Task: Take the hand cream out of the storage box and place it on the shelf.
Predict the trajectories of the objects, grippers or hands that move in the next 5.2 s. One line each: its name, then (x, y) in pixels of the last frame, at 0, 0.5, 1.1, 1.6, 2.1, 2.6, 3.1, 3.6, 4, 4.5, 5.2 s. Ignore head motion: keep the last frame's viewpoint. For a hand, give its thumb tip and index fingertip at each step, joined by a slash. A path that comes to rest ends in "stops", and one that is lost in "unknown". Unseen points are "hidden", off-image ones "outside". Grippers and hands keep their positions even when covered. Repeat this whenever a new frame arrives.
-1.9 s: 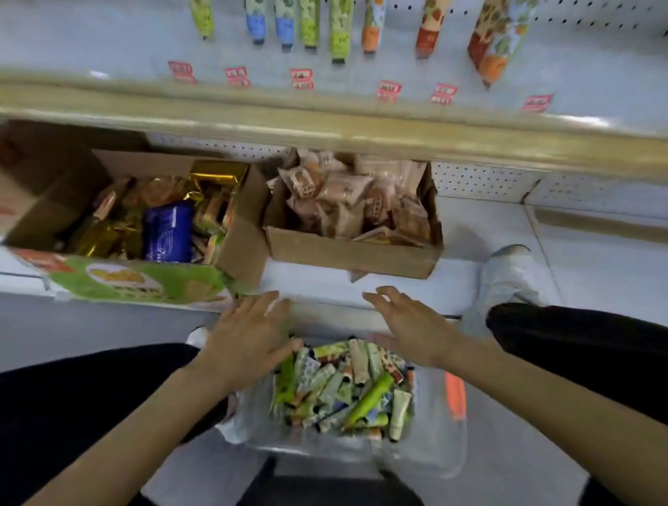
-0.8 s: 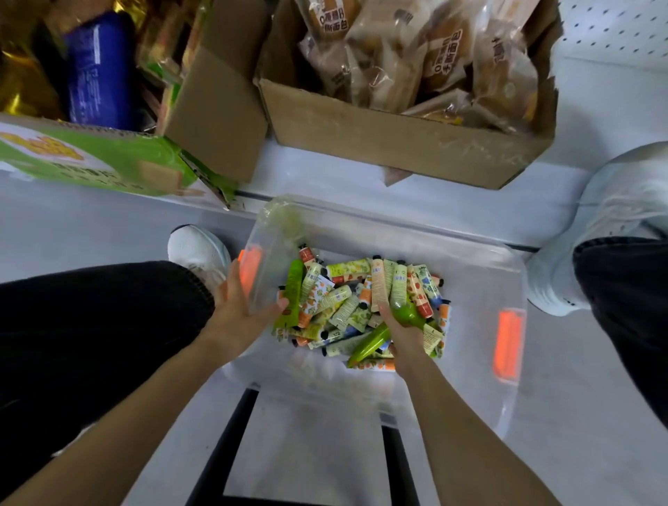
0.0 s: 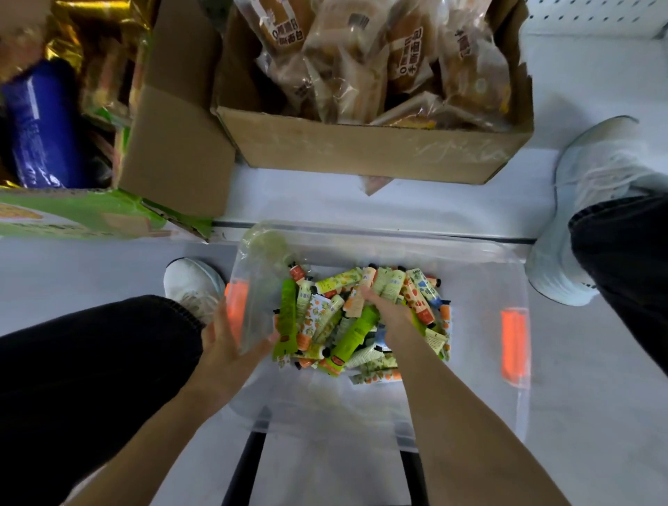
yellow-green pineapple hand cream tube: (394, 286) (399, 292) (416, 264) hidden hidden hidden hidden hidden hidden hidden hidden
left hand: (277, 334)/(228, 292) (270, 313)/(228, 293) (323, 275)/(345, 306) unknown
right hand: (352, 280)/(385, 303) (353, 289)/(369, 305) (350, 283)/(352, 271) unknown

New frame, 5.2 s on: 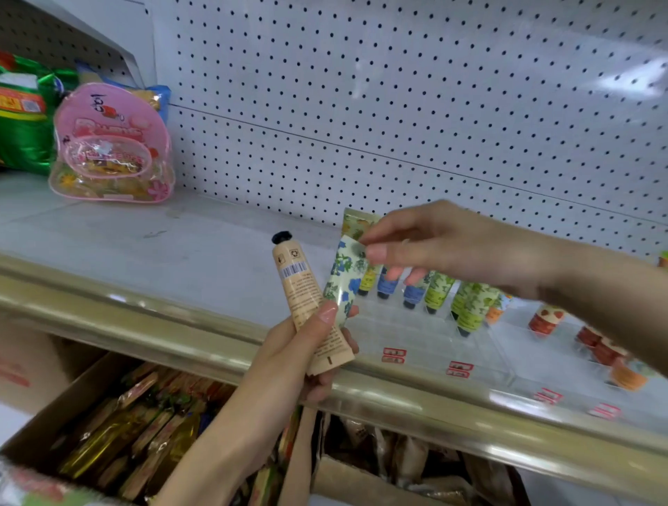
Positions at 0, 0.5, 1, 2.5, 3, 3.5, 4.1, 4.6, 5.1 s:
blue-patterned hand cream tube: (345, 276) (401, 316) (410, 315) (425, 279) stops
beige strawberry hand cream tube: (309, 304) (362, 336) (364, 338) (374, 339) (531, 404) outside (635, 306) (604, 305) (594, 311)
left hand: (349, 300)/(367, 306) (391, 344)/(392, 345) (379, 349)/(389, 315) (403, 359)/(387, 328) (608, 424)/(545, 386) outside/(617, 393) (573, 435)/(511, 378) (576, 438)/(514, 381) (576, 440)/(514, 380)
right hand: (363, 252)/(354, 252) (399, 301)/(423, 324) (413, 285)/(446, 308) (452, 259)/(455, 255) (608, 449)/(607, 450) outside (639, 276)/(650, 280) (609, 273)/(616, 274) (597, 280)/(606, 280)

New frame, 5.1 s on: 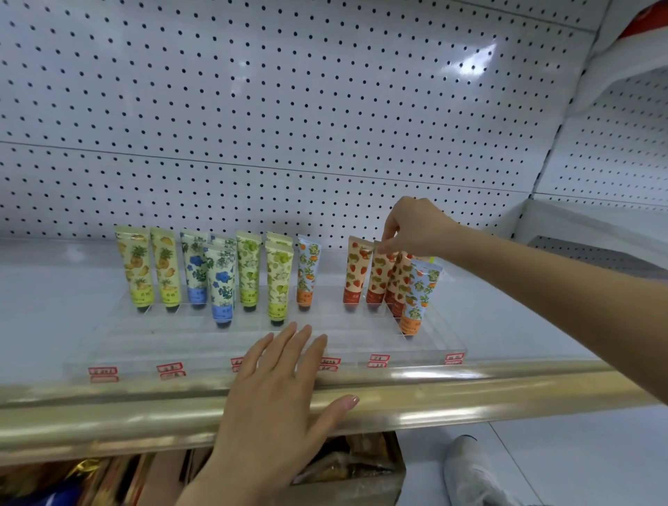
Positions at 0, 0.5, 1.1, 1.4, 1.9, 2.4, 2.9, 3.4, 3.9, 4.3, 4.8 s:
left hand: (348, 395)/(318, 354) (348, 395)/(318, 353) (347, 396)/(317, 352) (361, 398)/(329, 334) outside outside outside outside outside outside outside
right hand: (376, 246)/(385, 244) (382, 251)/(385, 237) (381, 251)/(384, 233) (391, 268)/(383, 223) outside outside outside outside outside outside outside

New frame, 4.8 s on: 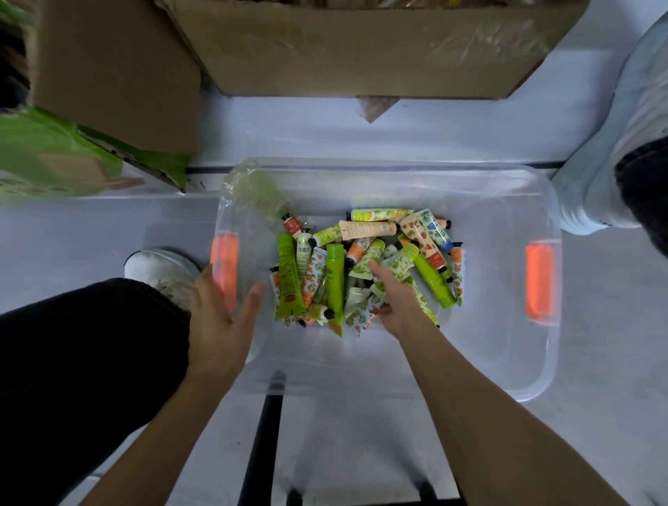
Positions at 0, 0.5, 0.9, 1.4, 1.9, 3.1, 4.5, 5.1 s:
light blue orange-print hand cream tube: hidden (387, 332) (383, 383) (452, 422) (542, 461) hidden hidden hidden
green fruit-print hand cream tube: (398, 267) (447, 260) (420, 252) (460, 231) (351, 205) hidden hidden hidden
light blue orange-print hand cream tube: hidden (430, 238) (384, 210) (326, 206) (276, 136) hidden hidden hidden
green fruit-print hand cream tube: (368, 261) (393, 248) (337, 235) (269, 198) (204, 137) hidden hidden hidden
left hand: (259, 285)/(223, 275) (306, 221)/(327, 227) (388, 198)/(399, 198) (319, 152)/(348, 135) (294, 28)/(353, 49) unknown
right hand: (359, 257)/(370, 278) (391, 261)/(396, 254) (329, 290)/(340, 242) (377, 236)/(351, 254) (221, 218)/(285, 236) unknown

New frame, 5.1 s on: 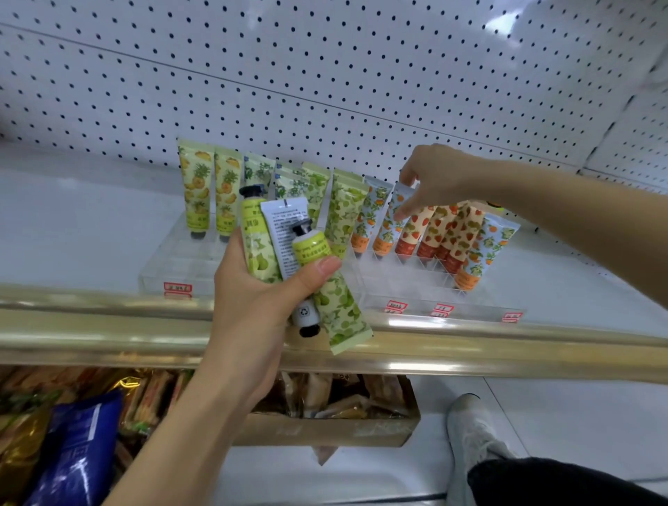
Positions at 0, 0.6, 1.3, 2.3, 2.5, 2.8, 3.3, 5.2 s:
green fruit-print hand cream tube: (331, 287) (335, 287) (317, 269) (319, 209) (317, 209) (315, 219) stops
light blue orange-print hand cream tube: (292, 263) (297, 262) (245, 304) (228, 276) (227, 278) (228, 278) (231, 281) (429, 210)
green fruit-print hand cream tube: (260, 242) (264, 244) (213, 308) (187, 273) (186, 271) (187, 272) (192, 274) (294, 315)
left hand: (341, 271)/(300, 213) (342, 266)/(301, 217) (258, 284)/(251, 252) (231, 256)/(223, 220) (225, 256)/(220, 220) (228, 259)/(224, 222) (234, 262)/(231, 224) (289, 276)/(329, 260)
right hand: (388, 217)/(411, 183) (401, 206)/(399, 174) (329, 271)/(340, 281) (315, 191)/(335, 176) (313, 188)/(332, 171) (308, 202)/(329, 181) (312, 202)/(326, 175) (400, 220)/(400, 225)

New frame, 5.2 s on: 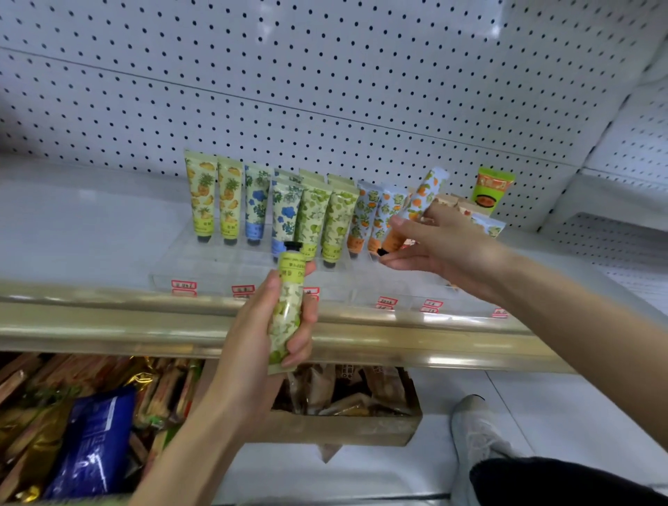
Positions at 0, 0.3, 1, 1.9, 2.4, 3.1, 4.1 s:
light blue orange-print hand cream tube: (413, 211) (403, 216) (370, 227) (351, 227) stops
green fruit-print hand cream tube: (286, 308) (277, 313) (275, 309) (299, 292) (288, 280) (307, 249) (336, 234)
left hand: (280, 271)/(320, 258) (278, 271)/(300, 287) (281, 284)/(303, 272) (289, 282)/(292, 261) (268, 304)/(262, 265) (269, 308)/(268, 270) (288, 324)/(277, 290)
right hand: (388, 220)/(389, 225) (384, 229)/(399, 229) (365, 240)/(369, 234) (341, 300)/(344, 306) (318, 284)/(318, 279) (328, 234)/(329, 233) (338, 215)/(349, 213)

